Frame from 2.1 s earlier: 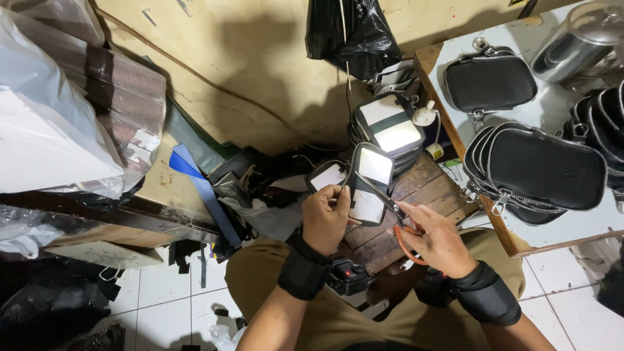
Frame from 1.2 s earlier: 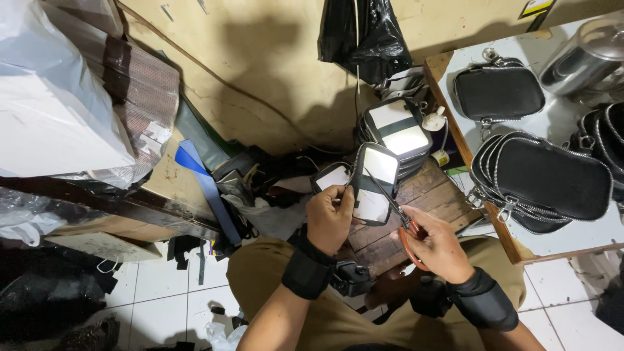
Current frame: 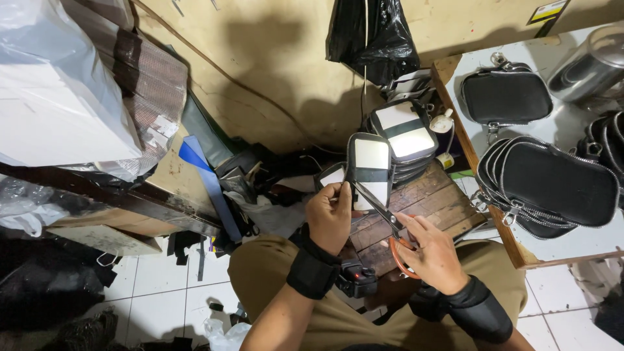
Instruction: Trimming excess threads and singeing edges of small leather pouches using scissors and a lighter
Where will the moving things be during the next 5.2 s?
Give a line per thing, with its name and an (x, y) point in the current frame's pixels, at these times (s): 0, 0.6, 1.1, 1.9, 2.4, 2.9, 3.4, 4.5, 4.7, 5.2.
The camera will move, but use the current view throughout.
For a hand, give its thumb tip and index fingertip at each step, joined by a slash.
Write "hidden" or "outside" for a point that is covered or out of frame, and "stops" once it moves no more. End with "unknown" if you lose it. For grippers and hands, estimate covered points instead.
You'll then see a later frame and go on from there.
orange-handled scissors: (395, 225) (395, 230) (395, 227) (407, 212) (399, 216) (411, 221) stops
black zip pouch with white striped panel: (371, 174) (370, 174) (370, 174) (350, 173) (353, 174) (370, 174) (390, 218) (383, 214) (389, 219) (387, 210)
left hand: (349, 185)/(354, 200) (349, 185)/(353, 201) (348, 185)/(353, 200) (322, 186)/(328, 189) (321, 190)/(326, 194) (342, 196)/(344, 197) (374, 205)/(367, 183) (385, 212)/(382, 197) (388, 211)/(387, 197) (385, 209)/(388, 196)
right hand: (396, 244)/(397, 215) (399, 246)/(393, 216) (392, 245)/(392, 215) (403, 231)/(409, 210) (403, 228)/(396, 210) (405, 203)/(400, 185) (422, 207)/(408, 190) (403, 206)/(400, 195) (408, 199)/(400, 193) (406, 200)/(404, 197)

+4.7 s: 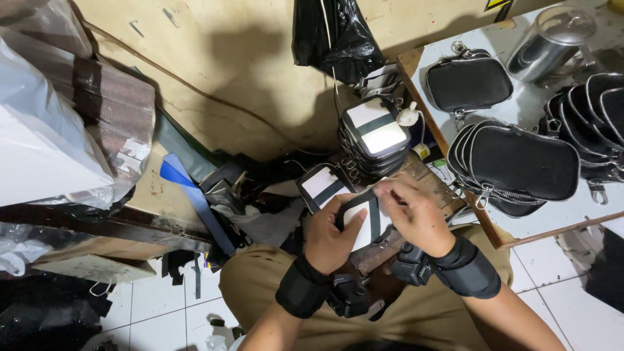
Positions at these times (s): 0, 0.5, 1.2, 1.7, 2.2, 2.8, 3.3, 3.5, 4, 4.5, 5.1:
black zip pouch with white striped panel: (367, 216) (363, 208) (365, 218) (372, 217) (378, 205) (377, 205) (374, 205) (366, 207) (362, 213) (361, 215) (362, 210)
left hand: (365, 209)/(362, 195) (361, 208)/(362, 194) (359, 213)/(352, 199) (360, 215)/(355, 195) (363, 222)/(377, 210) (361, 220)/(375, 208) (358, 219)/(371, 207) (351, 213)/(361, 197) (354, 214)/(352, 199) (357, 213)/(359, 203) (358, 214)/(359, 204)
right hand: (383, 195)/(374, 190) (381, 196)/(378, 193) (384, 198)/(380, 198) (396, 199)/(393, 197) (388, 201)/(384, 206) (389, 201)/(386, 206) (387, 200)/(384, 204) (386, 201)/(385, 206) (379, 218)/(363, 210) (371, 201)/(365, 197) (378, 208)/(374, 206)

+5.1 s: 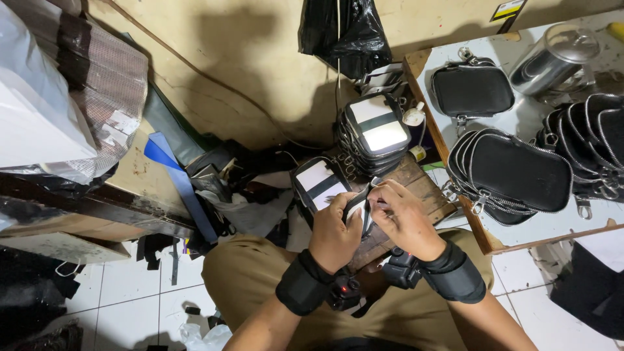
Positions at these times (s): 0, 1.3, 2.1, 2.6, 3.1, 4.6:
orange-handled scissors: (381, 212) (381, 212) (381, 212) (381, 212) (381, 212) (367, 208)
black zip pouch with white striped panel: (361, 207) (360, 203) (360, 201) (361, 200) (333, 181) (325, 188)
left hand: (357, 211)/(359, 201) (359, 210)/(363, 198) (358, 209)/(363, 198) (354, 210)/(362, 199) (325, 191)/(333, 178) (320, 192)/(304, 185)
right hand: (377, 206)/(373, 204) (378, 204)/(371, 203) (375, 205)/(371, 207) (378, 206)/(375, 207) (378, 197)/(373, 193) (362, 212)/(364, 198)

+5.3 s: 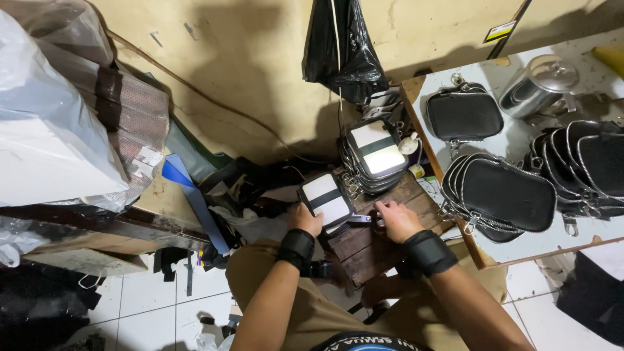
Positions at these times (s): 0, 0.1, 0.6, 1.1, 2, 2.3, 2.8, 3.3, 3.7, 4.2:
orange-handled scissors: (374, 219) (376, 220) (387, 213) (395, 211) stops
black zip pouch with white striped panel: (508, 194) (508, 194) (508, 194) (508, 194) (501, 173) (386, 217) (351, 207) (356, 204) (352, 206) (347, 199)
left hand: (321, 214)/(307, 209) (319, 217)/(305, 210) (317, 220)/(306, 206) (349, 207)/(337, 193) (362, 212)/(355, 197) (366, 224)/(348, 181) (347, 205)/(340, 204) (330, 194)/(328, 197) (341, 192)/(336, 202) (347, 191)/(334, 205)
right hand: (380, 226)/(380, 210) (381, 225)/(382, 210) (398, 223)/(395, 205) (430, 184)/(444, 177) (516, 199)/(520, 192) (430, 223)/(424, 224) (376, 208)/(383, 179) (379, 202)/(377, 173) (375, 199)/(371, 183) (356, 214)/(351, 212)

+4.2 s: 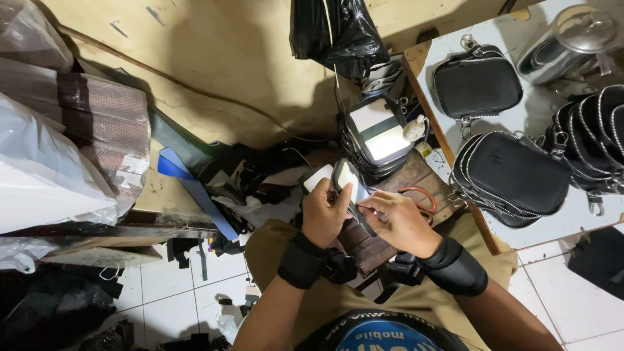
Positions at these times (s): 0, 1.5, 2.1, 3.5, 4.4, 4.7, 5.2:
black zip pouch with white striped panel: (353, 195) (353, 198) (354, 200) (351, 200) (368, 212) (356, 206) (356, 202)
left hand: (353, 185)/(339, 201) (350, 187)/(339, 202) (352, 187)/(341, 202) (349, 185)/(338, 197) (350, 205)/(346, 200) (349, 196)/(348, 199) (351, 195)/(347, 200)
right hand: (363, 211)/(358, 210) (365, 211)/(364, 213) (364, 211)/(359, 209) (364, 208)/(359, 204) (380, 179)/(376, 173) (381, 181)/(379, 170) (359, 206)/(356, 203)

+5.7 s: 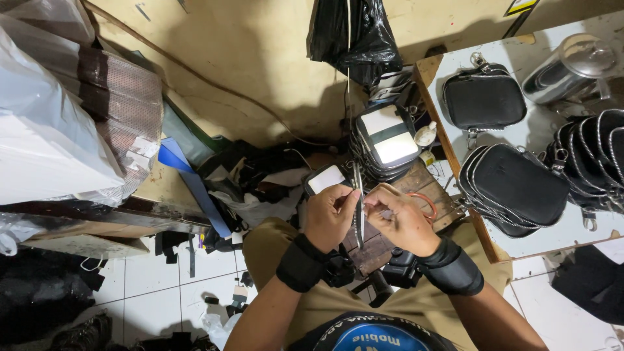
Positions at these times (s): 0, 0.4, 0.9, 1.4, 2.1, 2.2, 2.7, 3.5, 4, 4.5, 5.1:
black zip pouch with white striped panel: (358, 203) (358, 201) (358, 200) (354, 194) (354, 203) (357, 209) (368, 211) (359, 197) stops
left hand: (357, 191)/(354, 198) (361, 192)/(356, 199) (358, 192)/(354, 199) (341, 187)/(342, 195) (337, 186)/(318, 157) (347, 188)/(333, 154) (350, 196)/(346, 197) (361, 199)/(355, 205) (360, 201)/(359, 202) stops
right hand: (372, 208)/(367, 208) (373, 208)/(368, 203) (375, 208)/(369, 205) (387, 194)/(385, 188) (384, 195)/(372, 176) (383, 197)/(371, 184) (389, 181)/(384, 174) (379, 197)/(377, 193) (382, 200)/(374, 189) (384, 199)/(375, 189) (377, 202)/(372, 196)

